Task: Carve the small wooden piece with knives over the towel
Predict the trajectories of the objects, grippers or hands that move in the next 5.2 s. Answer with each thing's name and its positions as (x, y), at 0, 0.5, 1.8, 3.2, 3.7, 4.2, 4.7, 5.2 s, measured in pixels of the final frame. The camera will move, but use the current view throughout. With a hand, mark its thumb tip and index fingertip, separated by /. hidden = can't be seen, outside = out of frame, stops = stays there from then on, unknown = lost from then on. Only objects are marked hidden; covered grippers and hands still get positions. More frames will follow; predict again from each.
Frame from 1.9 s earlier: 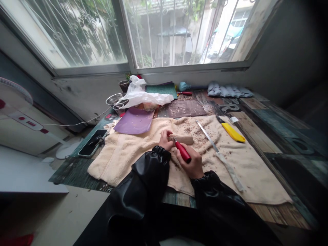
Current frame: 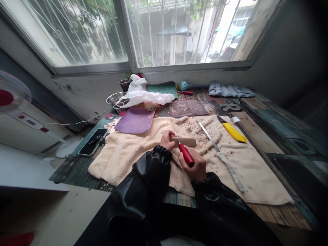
red-handled carving knife: (185, 153) (189, 151) (236, 145) stops
long thin metal saw blade: (218, 150) (218, 150) (218, 150) (206, 153) (201, 156) stops
left hand: (171, 144)/(174, 136) (173, 144)/(174, 137) (175, 145)/(178, 137) (183, 144)/(182, 139) (183, 144)/(182, 140) (188, 144)/(188, 141) (187, 144)/(187, 141) (187, 148)/(184, 139)
right hand: (182, 156)/(183, 146) (186, 153)/(188, 143) (239, 150)/(231, 139) (212, 165)/(208, 164) (206, 168)/(204, 169) (204, 168)/(202, 172) (204, 167)/(202, 172) (204, 165)/(200, 167)

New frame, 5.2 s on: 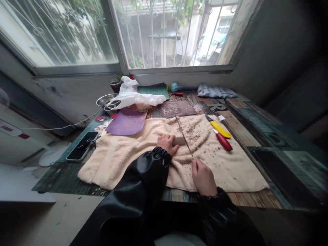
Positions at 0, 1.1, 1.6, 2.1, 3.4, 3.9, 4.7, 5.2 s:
right hand: (194, 162)/(191, 163) (191, 162)/(190, 155) (191, 162)/(190, 156) (191, 162)/(189, 156) (191, 163)/(190, 167) (194, 163)/(194, 166) (195, 166)/(195, 170) (194, 167)/(195, 171)

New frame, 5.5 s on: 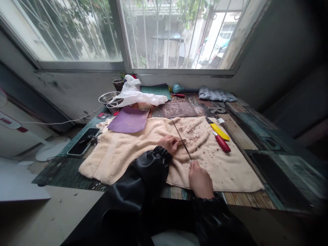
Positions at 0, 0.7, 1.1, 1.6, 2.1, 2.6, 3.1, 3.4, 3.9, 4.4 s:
right hand: (192, 165)/(191, 168) (191, 168)/(191, 171) (191, 168)/(191, 170) (191, 167)/(191, 170) (192, 168)/(191, 171) (191, 171)/(190, 173) (191, 170)/(190, 173) (189, 171)/(189, 174) (191, 167)/(190, 171) (191, 171)/(190, 174)

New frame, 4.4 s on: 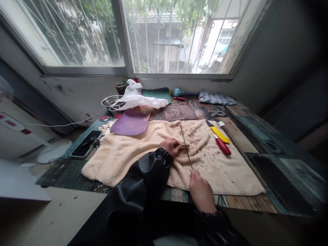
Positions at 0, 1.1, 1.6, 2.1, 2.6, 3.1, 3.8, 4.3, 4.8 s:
long thin metal saw blade: (190, 161) (188, 155) (189, 158) (189, 157) (189, 156) (185, 157) (190, 158) (190, 155) (189, 152)
right hand: (191, 173)/(190, 177) (190, 166)/(189, 170) (191, 169)/(190, 171) (191, 168)/(190, 171) (191, 167)/(190, 170) (187, 169)/(186, 172) (191, 170)/(191, 172) (192, 166)/(191, 169) (191, 160)/(190, 163)

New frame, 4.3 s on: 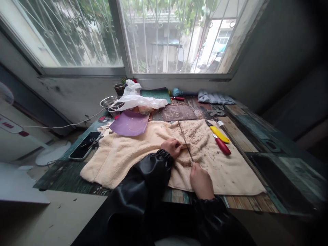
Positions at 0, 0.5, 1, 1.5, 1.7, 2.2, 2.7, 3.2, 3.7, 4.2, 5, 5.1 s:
long thin metal saw blade: (191, 156) (189, 153) (188, 149) (187, 147) (187, 146) (187, 146) (186, 144) (187, 148) (187, 146) (188, 148) (189, 151) (189, 153)
right hand: (192, 167)/(192, 171) (191, 162)/(190, 164) (191, 159)/(189, 162) (189, 156)/(188, 159) (189, 156)/(188, 160) (189, 155)/(188, 159) (188, 153)/(187, 156) (190, 158)/(188, 162) (189, 157)/(188, 161) (190, 158)/(189, 162) (191, 161)/(190, 164) (192, 163)/(191, 166)

